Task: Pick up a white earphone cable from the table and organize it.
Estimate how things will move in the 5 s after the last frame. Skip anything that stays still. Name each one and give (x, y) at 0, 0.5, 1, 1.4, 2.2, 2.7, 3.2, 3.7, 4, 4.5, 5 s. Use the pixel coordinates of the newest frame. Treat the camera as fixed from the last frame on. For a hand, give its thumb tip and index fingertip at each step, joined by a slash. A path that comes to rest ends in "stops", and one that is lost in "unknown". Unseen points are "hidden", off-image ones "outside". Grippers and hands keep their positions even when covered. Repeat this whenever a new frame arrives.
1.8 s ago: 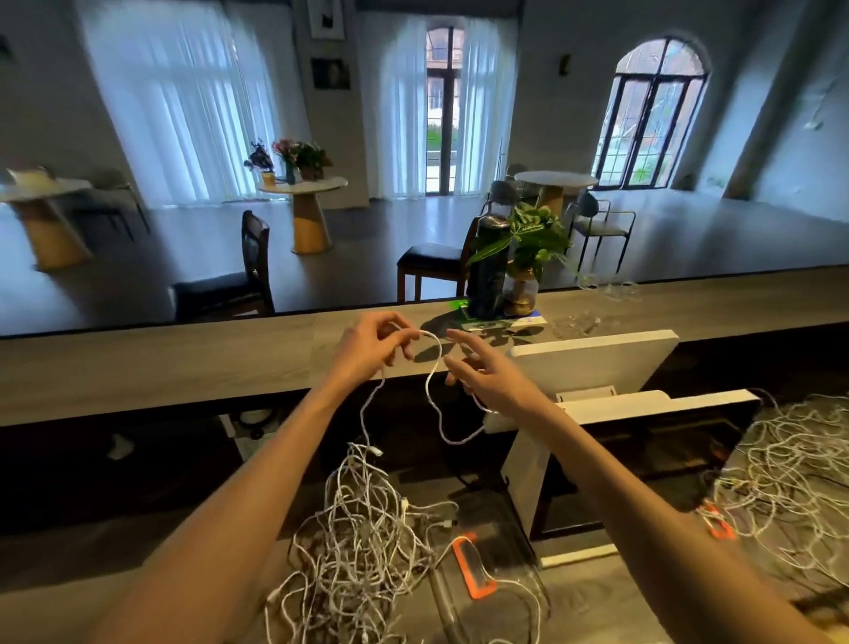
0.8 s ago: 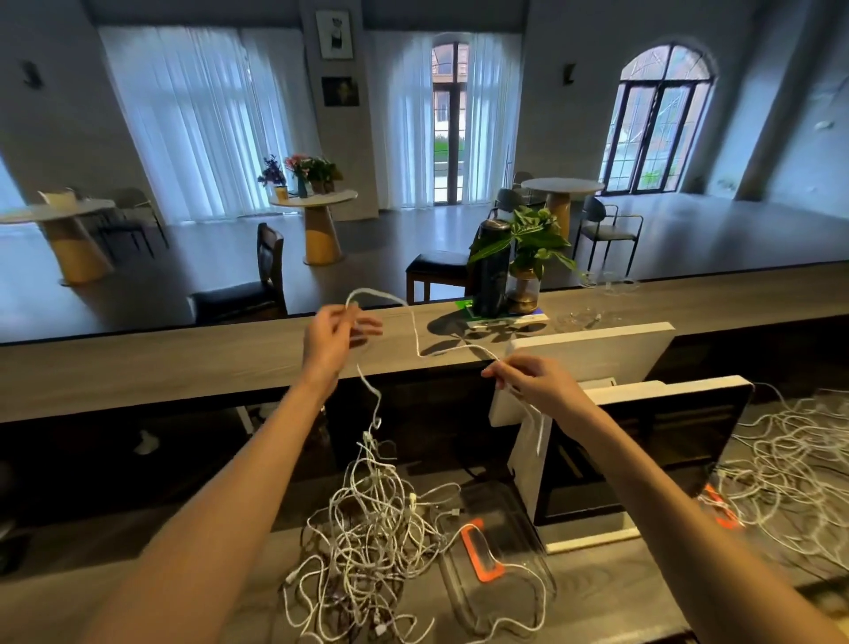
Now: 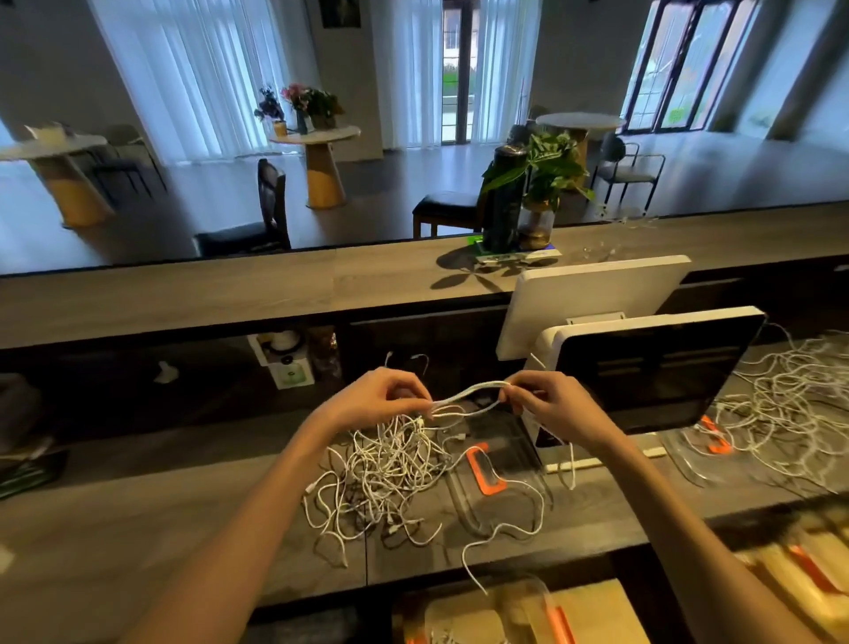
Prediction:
white earphone cable: (471, 389) (482, 516) (487, 575) (475, 551) (482, 522) (480, 510) (465, 537) (459, 580) (474, 558) (452, 522) (434, 569)
left hand: (434, 405)/(435, 403) (394, 537)/(386, 555) (413, 556)/(417, 571) (460, 536)/(462, 555) (428, 540)/(439, 556) (408, 521)/(425, 539) (397, 511)/(432, 514) (439, 522)/(460, 544) (475, 531)/(490, 583) (412, 508)/(441, 508) (397, 484)/(420, 496)
right hand: (504, 390)/(497, 401) (566, 509)/(562, 521) (574, 586)/(573, 594) (489, 566)/(481, 573) (529, 557)/(516, 539) (522, 559)/(504, 538) (512, 573)/(495, 562) (485, 591)/(479, 584) (487, 557)/(484, 552) (522, 533)/(513, 529) (487, 599)/(478, 595)

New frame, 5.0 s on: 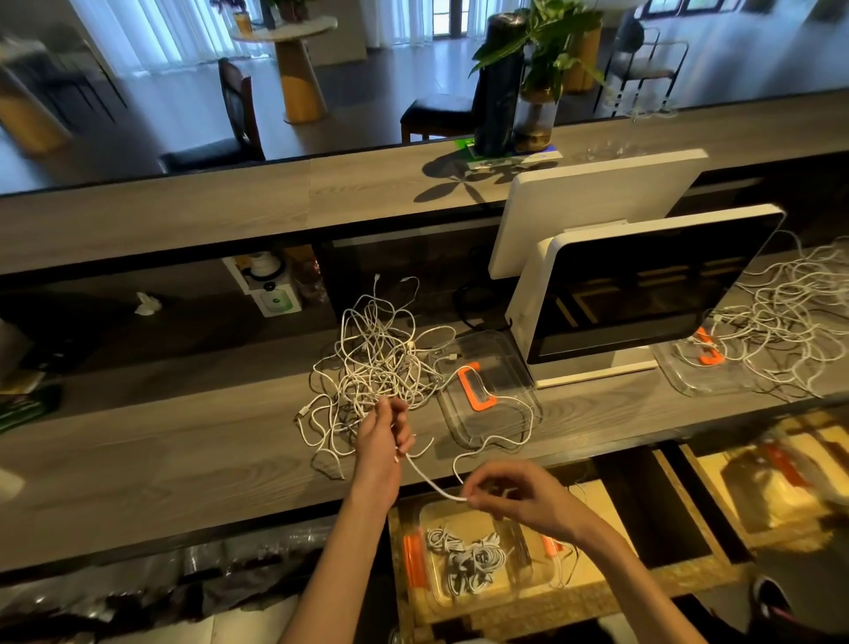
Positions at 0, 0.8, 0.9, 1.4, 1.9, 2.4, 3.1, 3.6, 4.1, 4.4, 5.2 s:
white earphone cable: (422, 474) (450, 458) (445, 441) (410, 426) (443, 466) (443, 446) (419, 458) (450, 466) (430, 441) (414, 429) (446, 419)
left hand: (385, 399)/(407, 409) (450, 440)/(468, 470) (429, 429)/(451, 451) (372, 398)/(404, 390) (446, 422)/(464, 452) (445, 434)/(469, 454) (389, 404)/(410, 414) (452, 422)/(481, 458) (429, 423)/(453, 443) (402, 407)/(434, 411) (425, 395)/(459, 397)
right hand: (473, 498)/(465, 495) (479, 450)/(478, 448) (492, 449)/(488, 448) (496, 470)/(490, 466) (469, 461)/(459, 456) (493, 440)/(490, 437) (476, 508)/(465, 499) (468, 438)/(465, 423) (506, 433)/(503, 431) (506, 450)/(494, 442) (536, 441)/(541, 453)

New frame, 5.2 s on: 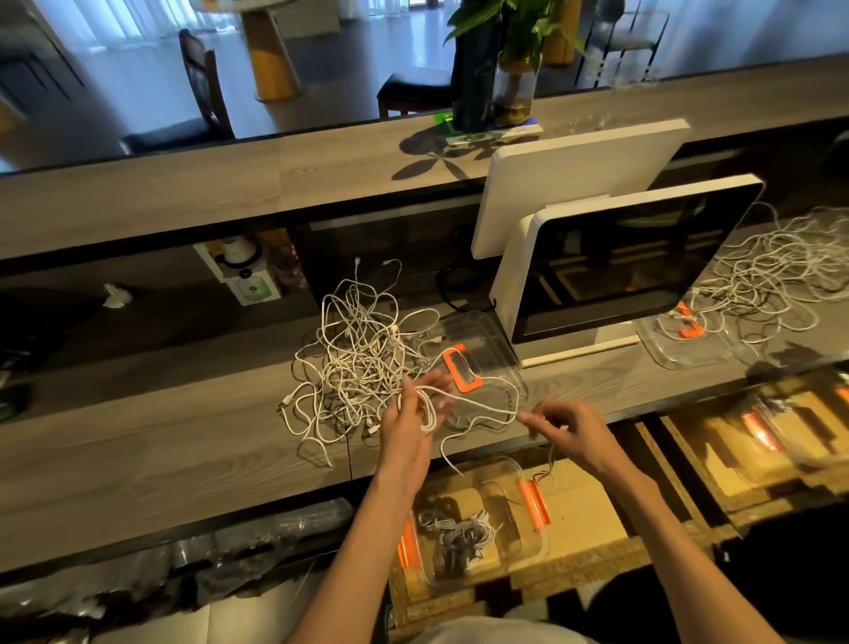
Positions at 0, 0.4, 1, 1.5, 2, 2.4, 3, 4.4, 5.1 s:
white earphone cable: (431, 402) (436, 400) (498, 426) (448, 380) (395, 390) (436, 406) (419, 420) (424, 442) (368, 411)
left hand: (409, 379)/(444, 380) (404, 365)/(429, 373) (508, 379)/(524, 444) (437, 363)/(462, 381) (355, 360)/(386, 363) (431, 365)/(446, 398) (423, 389)/(448, 415) (426, 394)/(459, 443) (339, 380)/(378, 372)
right hand: (521, 421)/(526, 433) (546, 422)/(536, 428) (541, 381)/(528, 389) (559, 367)/(551, 380) (505, 439)/(497, 443) (473, 401)/(458, 403) (478, 388)/(485, 411) (457, 381)/(452, 399) (460, 416)/(464, 435)

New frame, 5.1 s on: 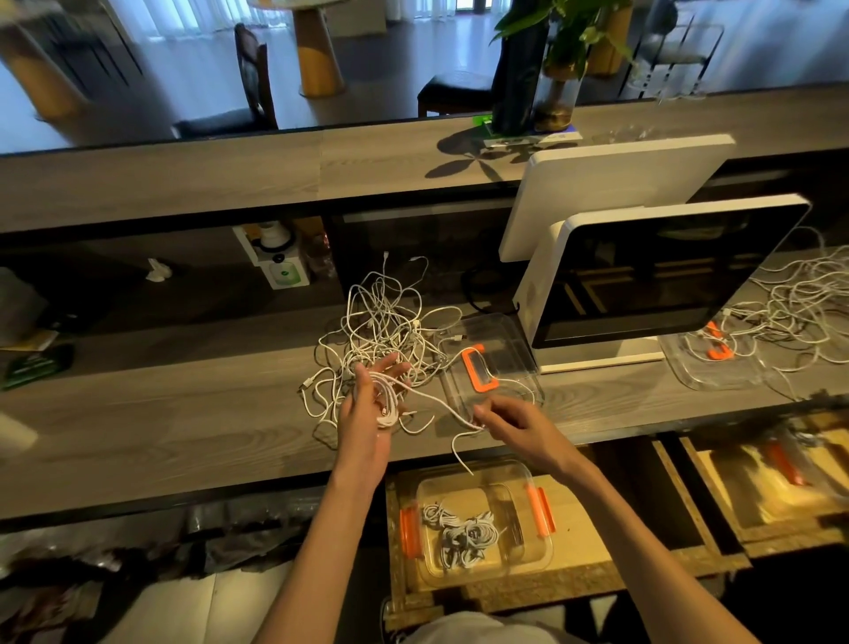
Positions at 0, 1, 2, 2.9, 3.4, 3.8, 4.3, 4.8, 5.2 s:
white earphone cable: (386, 397) (439, 423) (402, 439) (386, 430) (415, 452) (415, 437) (397, 430) (377, 425) (397, 430)
left hand: (361, 364)/(399, 360) (425, 363)/(474, 400) (389, 403)/(431, 416) (380, 399)/(414, 412) (394, 387)/(455, 434) (444, 449)/(430, 424) (392, 407)/(414, 414) (389, 407)/(401, 413) (382, 393)/(412, 401)
right hand: (475, 410)/(477, 430) (429, 379)/(429, 382) (446, 439)/(445, 427) (423, 446)/(440, 432) (410, 422)/(420, 411) (425, 421)/(419, 417) (425, 437)/(433, 421) (427, 434)/(443, 422) (398, 420)/(404, 405)

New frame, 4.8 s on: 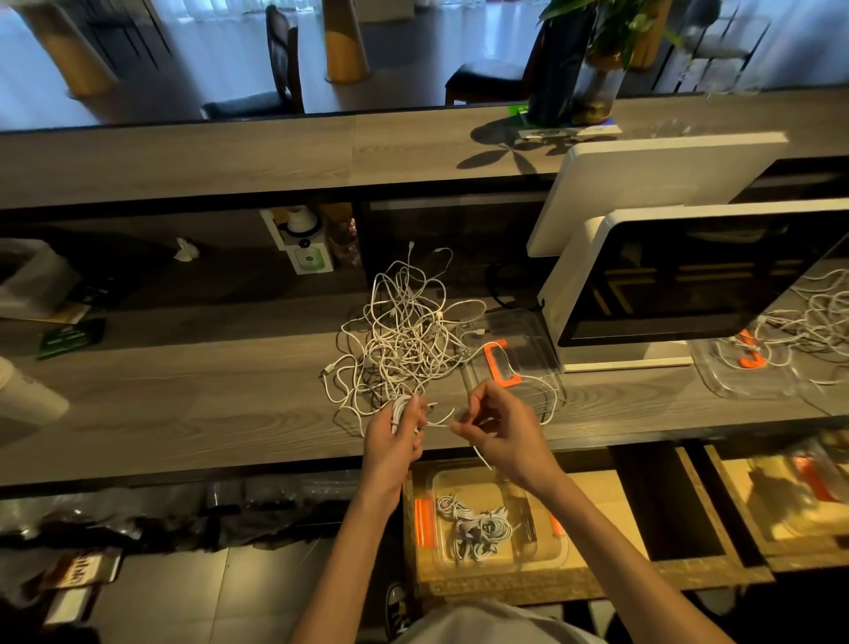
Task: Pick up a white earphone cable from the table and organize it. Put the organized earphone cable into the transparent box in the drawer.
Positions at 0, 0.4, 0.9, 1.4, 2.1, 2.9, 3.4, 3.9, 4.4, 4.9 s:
white earphone cable: (403, 414) (423, 420) (427, 421) (432, 427) (436, 429) (441, 443) (466, 491) (490, 517) (487, 503) (487, 503)
white earphone cable: (550, 393) (550, 393) (550, 393) (550, 393) (550, 393) (550, 393) (550, 393) (550, 393) (550, 393) (529, 384)
left hand: (416, 397)/(427, 404) (409, 383)/(438, 392) (405, 386)/(443, 399) (406, 388)/(443, 406) (421, 387)/(442, 401) (422, 399)/(457, 440) (457, 445)/(486, 474) (473, 515)/(477, 516) (451, 491)/(460, 502) (441, 418)/(452, 427)
right hand: (453, 426)/(471, 415) (428, 410)/(433, 395) (442, 421)/(433, 413) (443, 435)/(435, 421) (445, 440)/(442, 423) (448, 449)/(441, 447) (472, 475)/(471, 471) (502, 513)/(502, 519) (522, 466)/(521, 470) (520, 378)/(523, 375)

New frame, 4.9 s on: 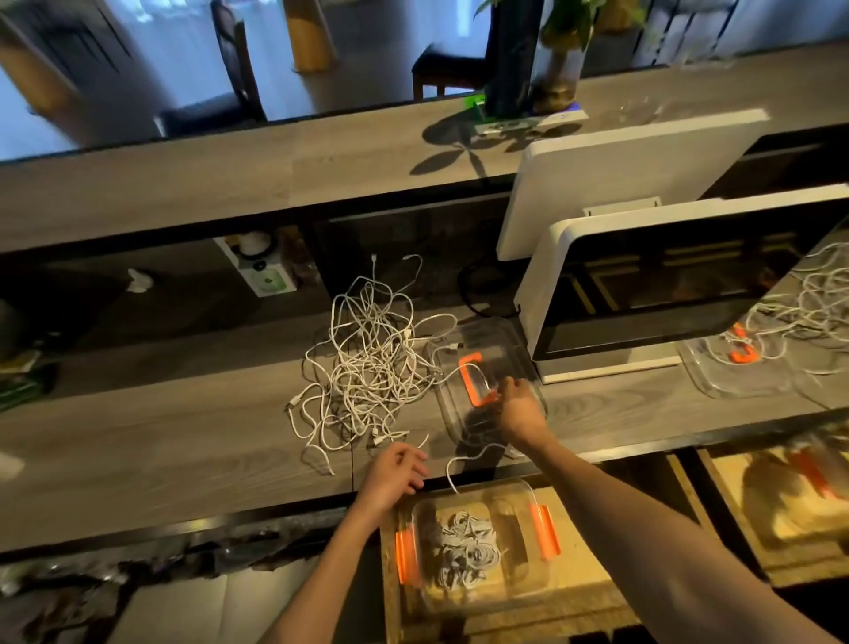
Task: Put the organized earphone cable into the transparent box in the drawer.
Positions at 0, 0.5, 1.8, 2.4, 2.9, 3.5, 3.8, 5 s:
white earphone cable: (504, 405) (497, 340) (477, 153) (499, 173) (428, 233) (435, 228) (434, 280) (469, 417)
left hand: (410, 452)/(423, 461) (447, 361)/(428, 330) (411, 194)/(423, 215) (359, 325)/(365, 342) (363, 131)/(372, 142) (414, 225)/(419, 247) (389, 302)/(384, 327) (413, 344)/(427, 358)
right hand: (496, 396)/(500, 392) (489, 343)/(486, 340) (442, 198)/(426, 202) (516, 125)/(493, 142) (444, 175)/(433, 189) (428, 227)/(428, 193) (471, 279)/(462, 280) (533, 455)/(535, 403)

